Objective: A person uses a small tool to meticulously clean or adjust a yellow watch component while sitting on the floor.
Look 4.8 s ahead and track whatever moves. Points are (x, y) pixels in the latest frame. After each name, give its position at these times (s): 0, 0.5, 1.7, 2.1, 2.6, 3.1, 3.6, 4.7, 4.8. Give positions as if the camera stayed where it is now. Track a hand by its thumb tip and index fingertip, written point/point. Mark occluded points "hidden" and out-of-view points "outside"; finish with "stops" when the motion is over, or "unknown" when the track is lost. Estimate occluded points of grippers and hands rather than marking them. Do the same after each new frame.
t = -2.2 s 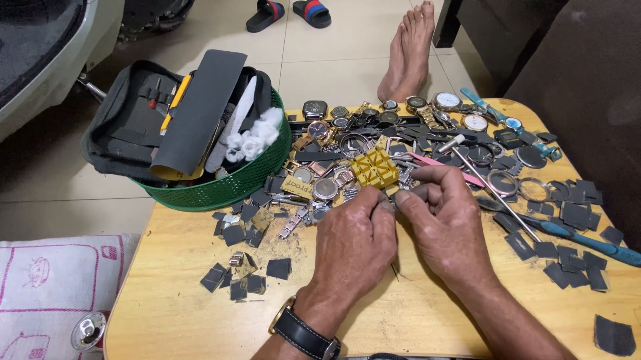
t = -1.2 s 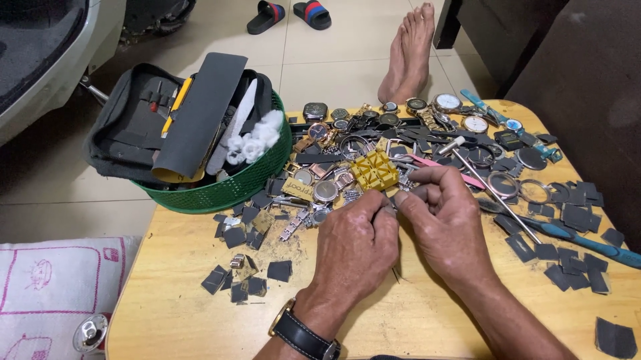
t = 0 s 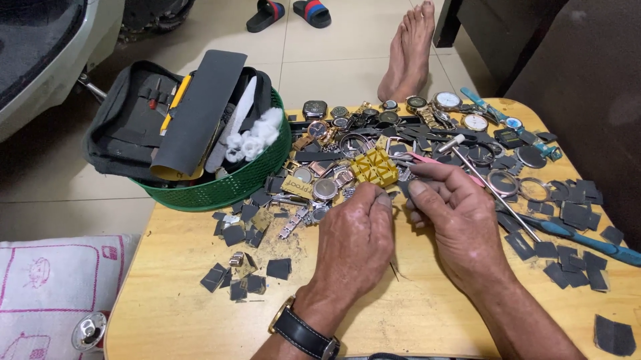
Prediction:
small folded dark sandpaper piece: (406, 189) (396, 194) (394, 191) (394, 196) (400, 195) (398, 189) (397, 189) (401, 187) (394, 187)
left hand: (382, 202)/(388, 212) (385, 204)/(389, 214) (384, 206)/(386, 218) (382, 204)/(388, 214) (383, 203)/(388, 215) (391, 207)/(394, 217) (391, 207)/(392, 221) (395, 198)/(389, 214) (390, 196)/(388, 216)
right hand: (417, 193)/(416, 169) (405, 199)/(399, 185) (401, 198)/(398, 184) (400, 204)/(396, 192) (408, 198)/(403, 185) (405, 197)/(400, 182) (405, 192)/(401, 179) (409, 186)/(402, 173) (403, 189)/(395, 178)

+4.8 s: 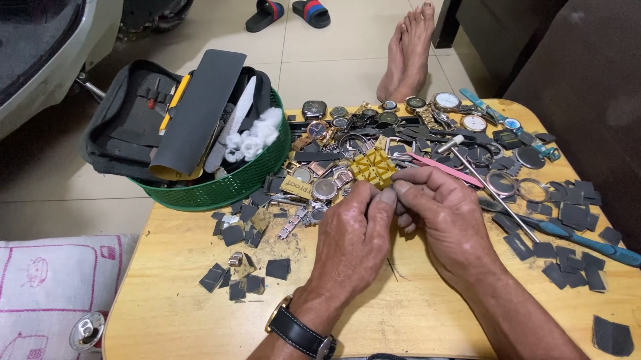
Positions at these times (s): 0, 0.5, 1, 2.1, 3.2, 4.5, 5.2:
left hand: (390, 196)/(388, 216) (388, 204)/(391, 215) (393, 205)/(395, 219) (393, 208)/(393, 219) (386, 205)/(389, 212) (376, 199)/(383, 199) (395, 209)/(399, 193)
right hand: (403, 190)/(395, 178) (411, 188)/(405, 174) (400, 196)/(390, 181) (403, 197)/(397, 186) (399, 193)/(395, 181) (392, 202)/(389, 188) (399, 193)/(396, 181)

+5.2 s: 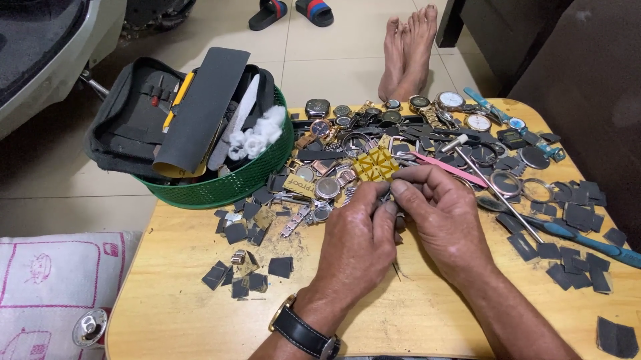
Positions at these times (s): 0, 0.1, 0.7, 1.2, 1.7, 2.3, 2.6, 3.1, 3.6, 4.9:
left hand: (394, 208)/(397, 192) (392, 206)/(397, 192) (384, 204)/(389, 203) (382, 202)/(384, 199) (387, 205)/(386, 204) (379, 200)/(381, 199) (374, 199)/(376, 197) (379, 198)/(381, 197) (376, 200)/(378, 198) (381, 199)/(380, 196)
right hand: (398, 191)/(394, 179) (401, 191)/(398, 176) (400, 190)/(397, 172) (397, 191)/(390, 171) (397, 191)/(386, 183) (386, 195)/(380, 194) (389, 198)/(381, 190) (399, 192)/(390, 177) (399, 192)/(392, 189) (399, 197)/(392, 190)

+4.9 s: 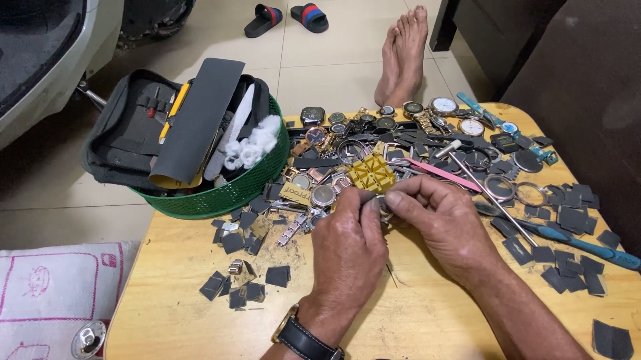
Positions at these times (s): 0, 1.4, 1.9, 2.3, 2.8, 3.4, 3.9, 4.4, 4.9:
silver metal watch case: (383, 206) (397, 217) (384, 210) (386, 209) (392, 211) (389, 211) (382, 209) stops
left hand: (376, 206)/(376, 203) (388, 213)/(388, 219) (380, 209)/(384, 206) (382, 208)/(385, 208) (391, 217)/(389, 220) (389, 214)/(390, 218) (379, 211)/(387, 204) (375, 206)/(379, 203) (375, 205)/(379, 202)
right hand: (394, 204)/(387, 196) (396, 199)/(386, 188) (396, 205)/(392, 190) (397, 196)/(400, 189) (399, 193)/(394, 189) (395, 196)/(392, 185) (396, 204)/(391, 185) (396, 199)/(395, 188) (395, 197)/(391, 181)

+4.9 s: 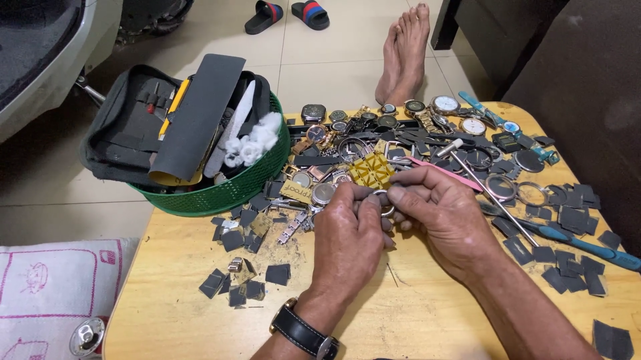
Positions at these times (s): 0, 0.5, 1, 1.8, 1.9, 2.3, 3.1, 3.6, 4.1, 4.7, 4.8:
silver metal watch case: (383, 203) (382, 200) (377, 202) (386, 207) (387, 209) (384, 202) (390, 201) (384, 198) (379, 191) (383, 198) (384, 196)
left hand: (377, 203)/(381, 201) (380, 201)/(382, 199) (376, 201)/(378, 201) (384, 217)/(385, 218) (386, 225)/(387, 220) (398, 208)/(396, 223) (387, 211)/(394, 221) (376, 198)/(379, 223) (370, 195)/(377, 216) (387, 206)/(391, 216) (384, 205)/(384, 217)

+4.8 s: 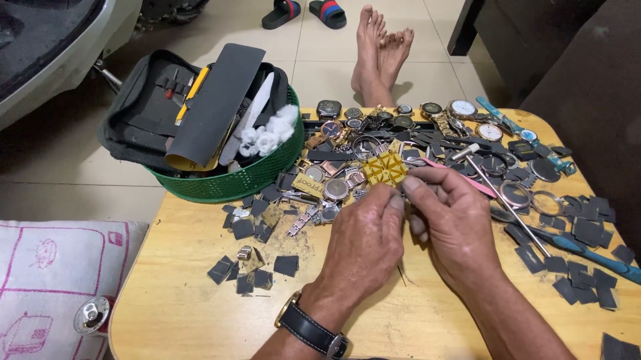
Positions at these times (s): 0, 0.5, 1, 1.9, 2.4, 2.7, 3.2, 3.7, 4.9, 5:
right hand: (411, 187)/(409, 175) (409, 192)/(407, 182) (416, 188)/(411, 181) (421, 187)/(410, 190) (410, 190)/(406, 190) (419, 184)/(417, 194) (418, 186)/(419, 174) (418, 195)/(410, 183) (412, 191)/(405, 182) (413, 186)/(409, 173)

